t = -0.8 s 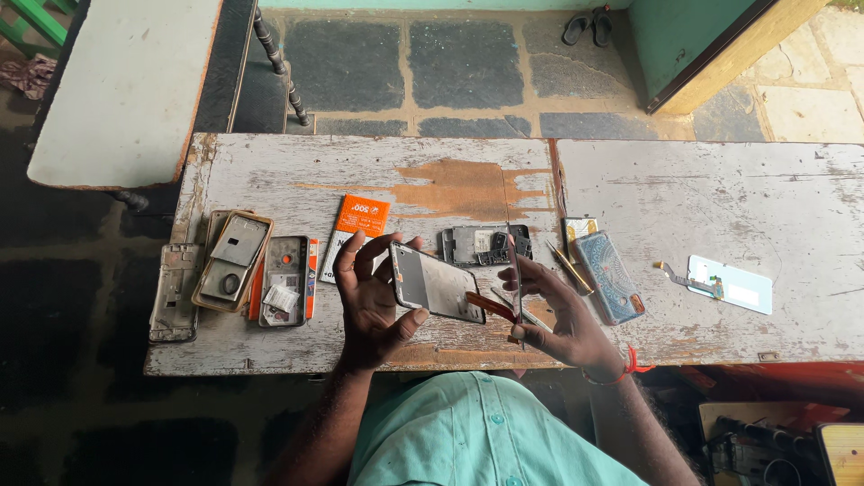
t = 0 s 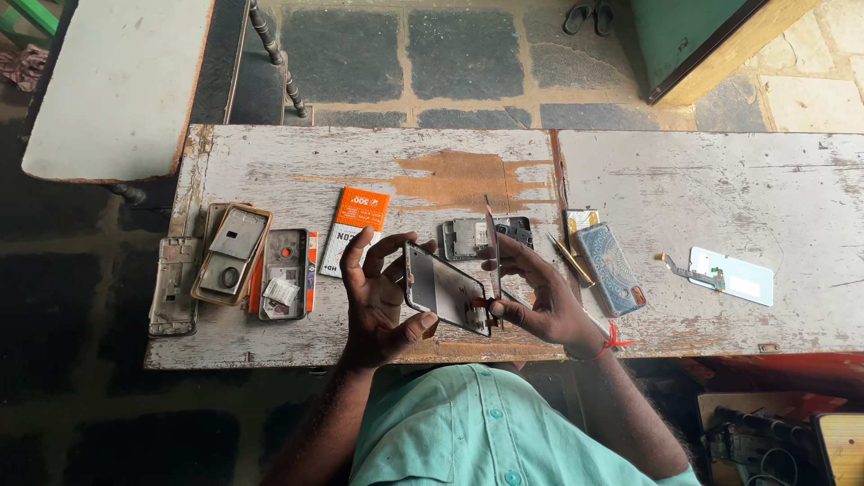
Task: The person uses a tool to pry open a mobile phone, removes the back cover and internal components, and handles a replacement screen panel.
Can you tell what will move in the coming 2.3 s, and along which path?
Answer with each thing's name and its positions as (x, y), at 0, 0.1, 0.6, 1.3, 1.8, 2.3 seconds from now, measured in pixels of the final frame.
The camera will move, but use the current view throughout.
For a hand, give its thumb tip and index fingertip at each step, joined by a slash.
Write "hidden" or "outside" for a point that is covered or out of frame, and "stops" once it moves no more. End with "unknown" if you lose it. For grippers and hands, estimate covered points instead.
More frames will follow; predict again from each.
phone screen panel with orange flex cable: (494, 259) (494, 260) (494, 262) (467, 274) (458, 279) (458, 286)
left hand: (429, 317)/(368, 231) (429, 317)/(368, 232) (430, 319)/(370, 233) (443, 306)/(382, 223) (442, 303)/(388, 223) (440, 297)/(412, 229)
right hand: (493, 313)/(493, 236) (495, 312)/(494, 236) (494, 316)/(494, 240) (478, 330)/(470, 250) (473, 336)/(462, 265) (471, 345)/(460, 272)

